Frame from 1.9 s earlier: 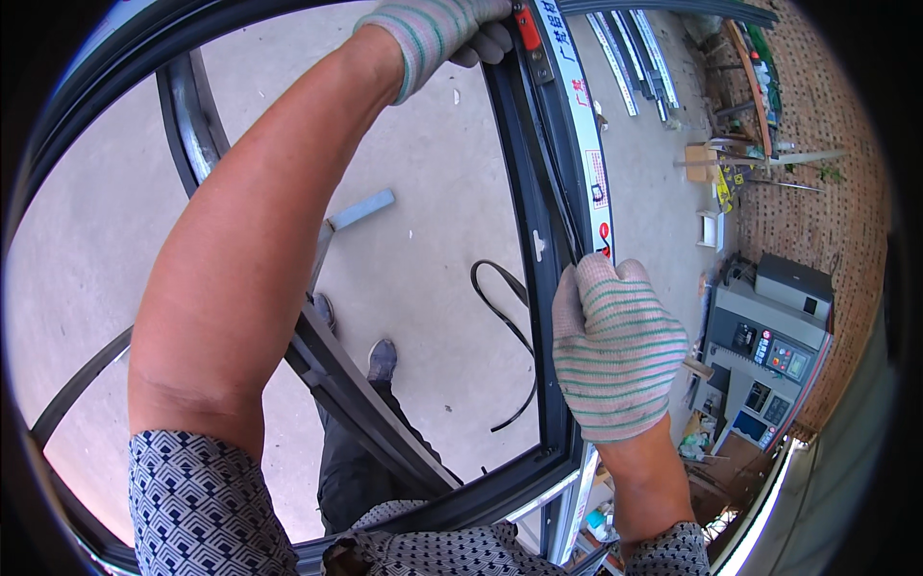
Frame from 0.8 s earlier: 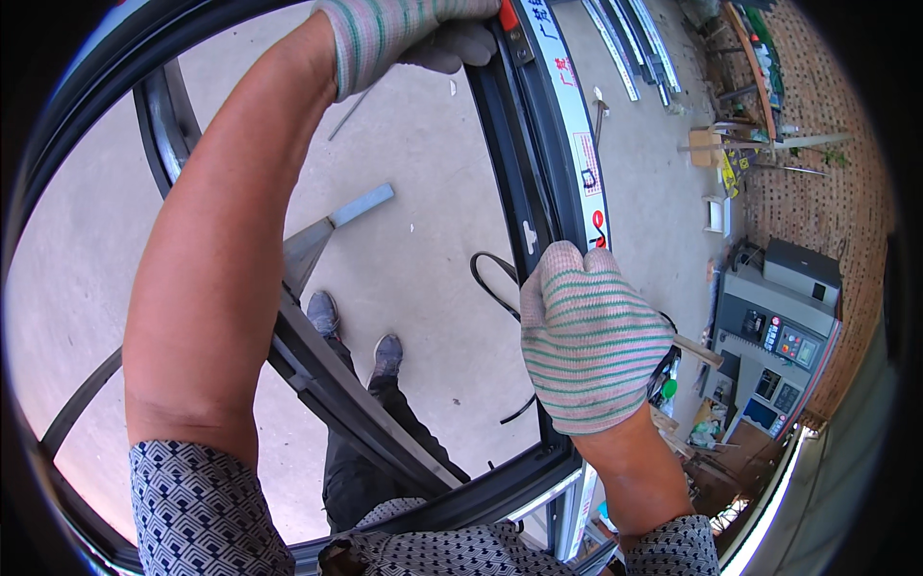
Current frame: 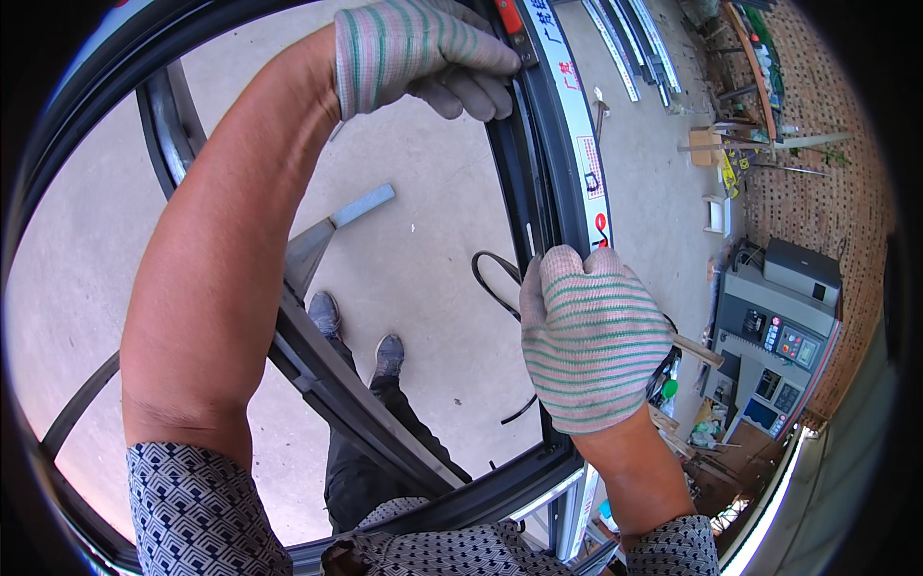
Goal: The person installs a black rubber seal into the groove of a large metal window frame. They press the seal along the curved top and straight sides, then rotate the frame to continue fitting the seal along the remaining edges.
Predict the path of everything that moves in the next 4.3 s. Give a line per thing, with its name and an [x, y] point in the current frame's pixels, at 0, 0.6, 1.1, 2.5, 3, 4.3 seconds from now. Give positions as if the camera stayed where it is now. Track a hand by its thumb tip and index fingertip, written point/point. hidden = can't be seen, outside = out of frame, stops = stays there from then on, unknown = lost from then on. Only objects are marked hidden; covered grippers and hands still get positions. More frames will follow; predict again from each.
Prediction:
black rubber seal strip: [548, 223] [537, 164] [588, 286] [582, 243] [587, 236] [596, 224]
left hand: [515, 57]/[497, 81] [517, 55]/[501, 79] [526, 57]/[510, 84] outside/[480, 13] outside/[483, 14] outside/[467, 30]
right hand: [546, 276]/[558, 271] [544, 179]/[597, 101] [514, 114]/[580, 83] [503, 55]/[562, 44] [489, 24]/[547, 20] outside

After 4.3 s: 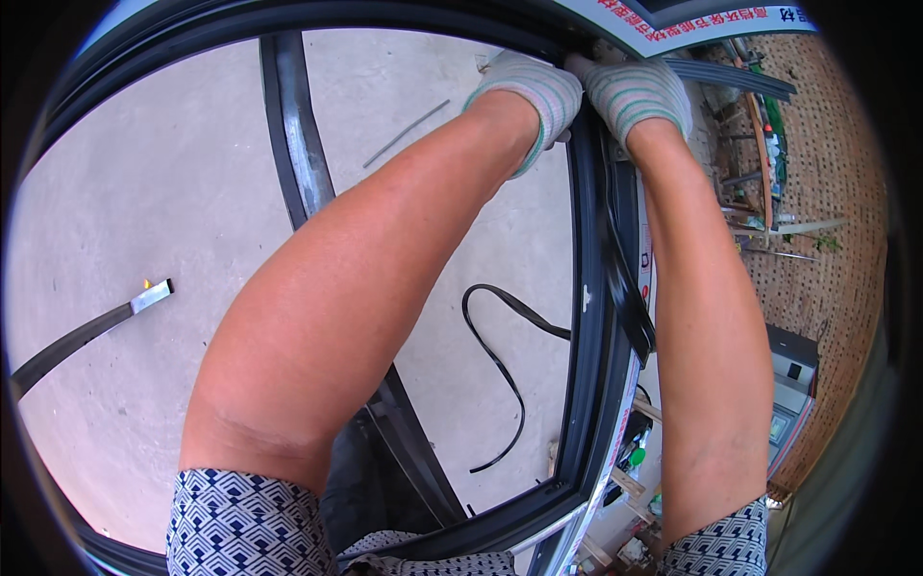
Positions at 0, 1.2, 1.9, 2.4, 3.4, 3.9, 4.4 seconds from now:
black rubber seal strip: [626, 300] [610, 285] [600, 274] [597, 267] [604, 330] [590, 460] [579, 452]
left hand: [565, 79]/[561, 113] [587, 80]/[561, 93] [581, 77]/[564, 86] [585, 74]/[570, 88] [602, 216]/[574, 225] [582, 200]/[556, 206] [596, 259]/[570, 265]
right hand: [575, 56]/[594, 50] [613, 325]/[633, 322] [596, 307]/[606, 321] [599, 313]/[603, 309] [625, 355]/[626, 347] [592, 484]/[604, 476] [566, 477]/[581, 478]

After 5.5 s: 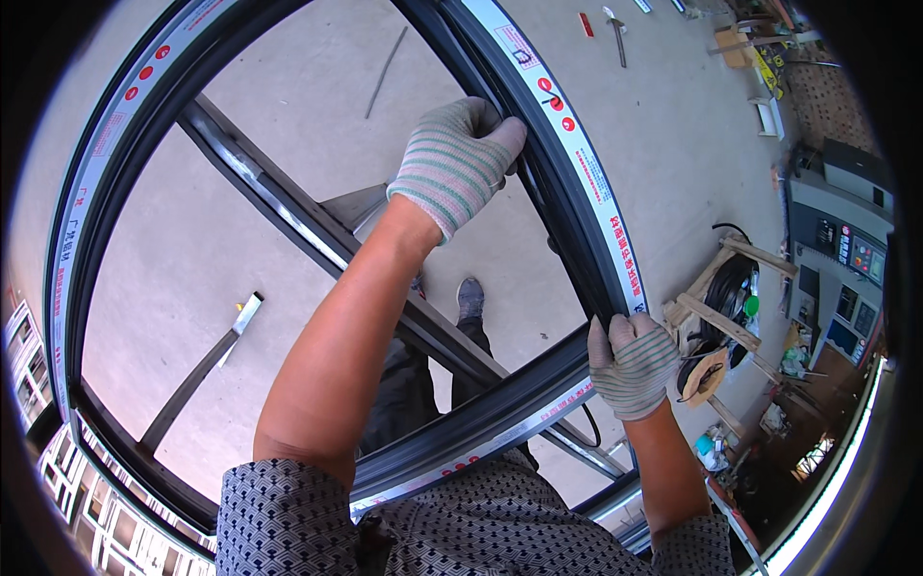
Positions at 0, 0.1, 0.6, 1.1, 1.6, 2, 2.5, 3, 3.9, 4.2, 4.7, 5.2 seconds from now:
black rubber seal strip: [586, 276] [585, 276] [582, 275] [582, 277] [577, 274] [571, 246] [571, 235] [576, 240] [573, 245] [575, 230] [559, 191] [552, 175]
left hand: [523, 125]/[510, 139] [526, 120]/[511, 135] [502, 73]/[492, 85] [488, 51]/[485, 73] [481, 47]/[481, 66] [483, 47]/[482, 70] [519, 94]/[509, 113] [539, 137]/[531, 150] [540, 137]/[533, 150] [537, 136]/[532, 151] [539, 137]/[533, 146] [536, 126]/[526, 146]
right hand: [598, 327]/[615, 325] [598, 327]/[614, 325] [599, 324]/[615, 327] [598, 325]/[617, 325] [599, 313]/[611, 295] [599, 286]/[603, 284] [590, 283]/[590, 286] [587, 281]/[588, 287] [585, 275]/[598, 264] [580, 240]/[625, 189] [550, 194]/[602, 165] [543, 176]/[592, 131]

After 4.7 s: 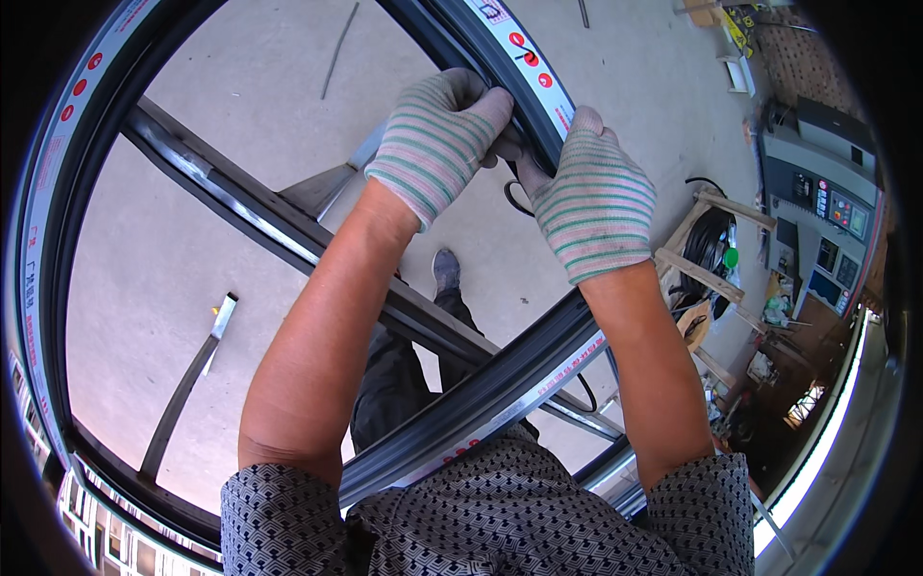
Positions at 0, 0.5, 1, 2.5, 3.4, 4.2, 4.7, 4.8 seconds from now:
black rubber seal strip: [537, 153] [531, 137] [501, 95] [531, 169] [511, 99] [491, 114] [617, 258] [617, 258]
left hand: [511, 96]/[505, 106] [508, 84]/[497, 107] [447, 9]/[451, 31] outside outside/[402, 2] [317, 324]/[317, 316] [345, 410]/[333, 385] [339, 390]/[318, 355]
right hand: [526, 156]/[580, 123] [517, 137]/[567, 88] [501, 104]/[551, 62] outside [514, 114]/[557, 62] [479, 131]/[515, 68] [425, 260]/[420, 231] [416, 295]/[411, 263]

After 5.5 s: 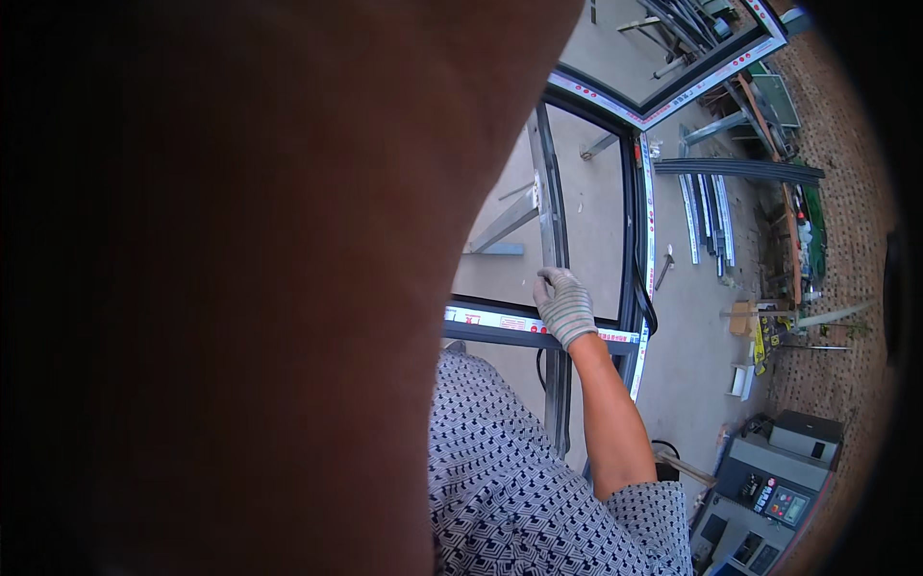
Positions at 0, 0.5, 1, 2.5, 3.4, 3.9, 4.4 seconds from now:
left hand: [586, 165]/[575, 149] [577, 189]/[574, 175] [579, 221]/[579, 209] [360, 271]/[357, 276] [547, 271]/[548, 256] [457, 296]/[448, 287] [442, 295]/[431, 294]
right hand: [551, 284]/[553, 277] [562, 304]/[565, 301] [545, 310]/[548, 313] [215, 216]/[213, 209] [520, 288]/[518, 282] [635, 326]/[651, 316] [635, 339]/[645, 327]

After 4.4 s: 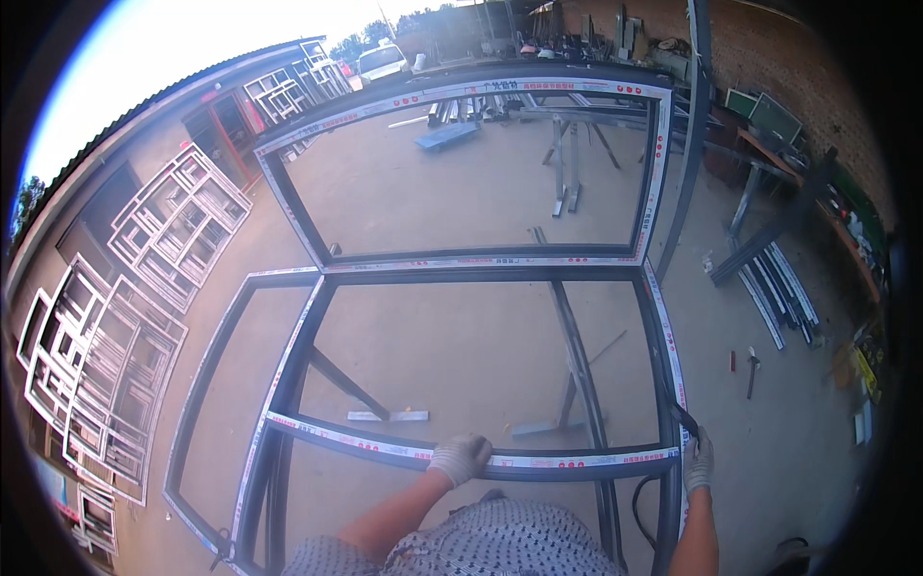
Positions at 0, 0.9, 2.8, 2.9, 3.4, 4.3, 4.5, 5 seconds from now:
black rubber seal strip: [687, 423] [690, 434] [670, 446] [670, 446] [670, 428] [667, 422] [665, 415] [667, 412]
left hand: [490, 446]/[484, 449] [468, 434]/[462, 435] [669, 418]/[661, 425] [669, 418]/[661, 425] [667, 402]/[660, 408] [666, 389]/[664, 394] [655, 385]/[659, 374] [663, 386]/[683, 368]
right hand: [694, 443]/[703, 429] [695, 455]/[690, 467] [668, 464]/[673, 469] [669, 463]/[674, 466] [673, 449]/[679, 445] [667, 447]/[671, 449] stops

